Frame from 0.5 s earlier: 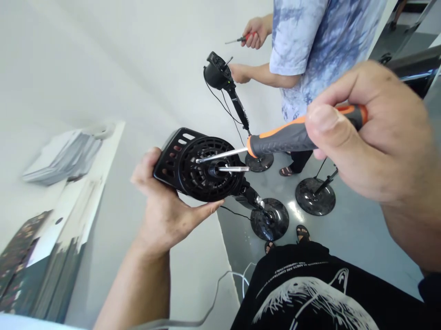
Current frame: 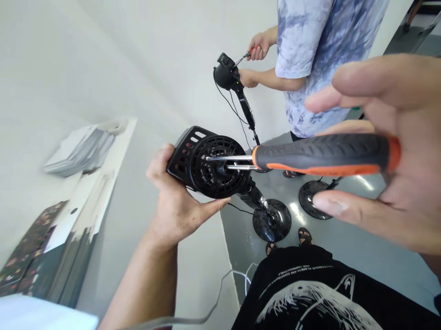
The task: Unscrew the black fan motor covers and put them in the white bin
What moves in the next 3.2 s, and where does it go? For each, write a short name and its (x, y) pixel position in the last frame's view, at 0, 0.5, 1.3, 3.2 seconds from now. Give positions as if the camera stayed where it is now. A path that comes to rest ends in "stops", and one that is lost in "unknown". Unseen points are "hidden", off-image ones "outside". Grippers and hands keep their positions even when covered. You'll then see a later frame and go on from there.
orange and gray screwdriver: (303, 156) hidden (299, 135) (299, 97)

